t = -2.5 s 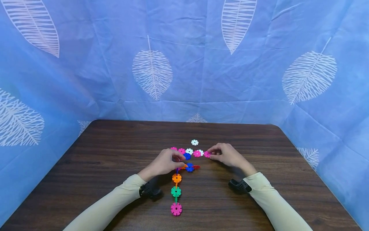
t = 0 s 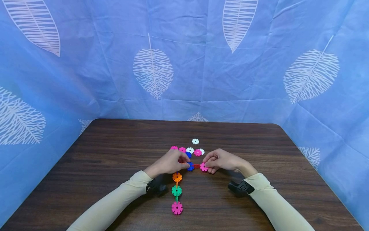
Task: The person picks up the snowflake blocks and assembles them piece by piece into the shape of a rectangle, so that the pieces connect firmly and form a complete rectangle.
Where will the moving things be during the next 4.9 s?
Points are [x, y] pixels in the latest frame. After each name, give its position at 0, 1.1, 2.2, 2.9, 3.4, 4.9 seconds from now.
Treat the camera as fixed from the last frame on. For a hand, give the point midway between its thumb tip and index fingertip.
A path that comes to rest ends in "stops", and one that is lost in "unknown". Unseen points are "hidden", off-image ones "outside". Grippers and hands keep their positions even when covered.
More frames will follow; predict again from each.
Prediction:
multicolored snowflake block assembly: [177, 177] [175, 179] [173, 180] [174, 181] [172, 186] [186, 195]
pink snowflake block: [204, 167] [200, 167] [198, 164] [196, 160] [186, 158] [181, 164]
pink snowflake block: [198, 152] [198, 152] [198, 152] [198, 152] [198, 152] [201, 160]
left hand: [194, 164] [195, 166] [197, 164] [195, 162] [187, 162] [184, 163]
right hand: [208, 165] [205, 164] [202, 161] [204, 156] [210, 155] [204, 159]

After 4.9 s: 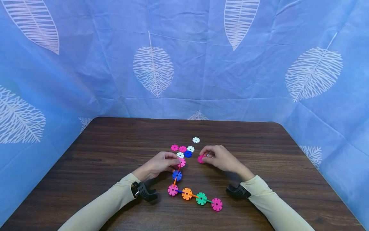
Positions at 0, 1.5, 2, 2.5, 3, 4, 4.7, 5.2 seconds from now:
multicolored snowflake block assembly: [187, 194] [193, 200] [193, 200] [194, 201] [194, 201] [195, 196] [191, 192] [191, 194]
pink snowflake block: [201, 159] [191, 167] [190, 168] [190, 168] [189, 166] stops
white snowflake block: hidden hidden hidden hidden hidden [210, 157] [204, 164] [200, 165]
left hand: [184, 162] [188, 165] [188, 166] [188, 167] [187, 165] [189, 168] [189, 166] [189, 165]
right hand: [205, 158] [196, 169] [196, 169] [196, 170] [194, 168] [213, 156] [207, 164] [204, 165]

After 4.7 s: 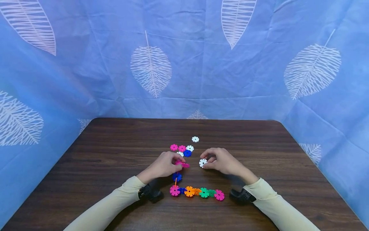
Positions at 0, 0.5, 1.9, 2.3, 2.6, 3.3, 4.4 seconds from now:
multicolored snowflake block assembly: [190, 191] [190, 193] [195, 198] stops
white snowflake block: [203, 163] [199, 165] [195, 165] [195, 164] [194, 165] [193, 164] [191, 168]
right hand: [206, 163] [203, 164] [200, 165] [200, 164] [200, 164] [198, 164] [192, 153]

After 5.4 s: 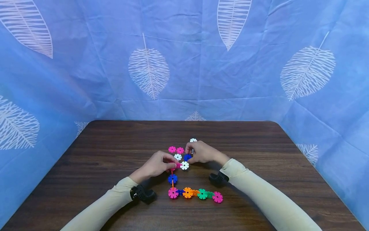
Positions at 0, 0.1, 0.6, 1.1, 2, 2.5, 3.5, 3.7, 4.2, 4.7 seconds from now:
blue snowflake block: [188, 157] [189, 157] [194, 163] [194, 165] [194, 166] [193, 167] [192, 167] [192, 166] [192, 167] [194, 169]
right hand: [192, 158] [192, 157] [199, 162] [200, 165] [199, 167] [198, 168] [197, 168] [197, 167] [197, 167] [198, 153]

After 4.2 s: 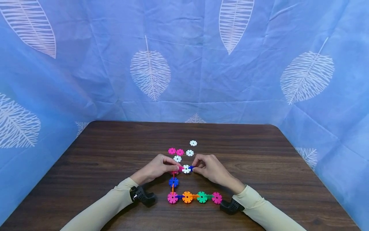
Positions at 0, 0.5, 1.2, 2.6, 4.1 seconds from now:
white snowflake block: [190, 153] [190, 153] [189, 153] [201, 162] [201, 169]
right hand: [197, 169] [198, 155] [193, 152] [205, 161] [205, 170]

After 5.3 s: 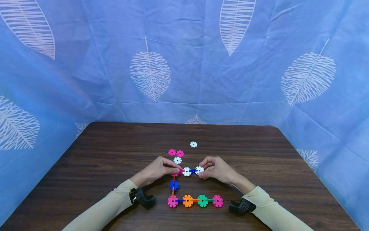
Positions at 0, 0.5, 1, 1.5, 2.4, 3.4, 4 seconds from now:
white snowflake block: [178, 160] [178, 160] [178, 160] [178, 160] [185, 161] [207, 164] [210, 170]
right hand: [203, 172] [205, 167] [196, 161] [186, 158] [189, 161] [213, 163] [217, 169]

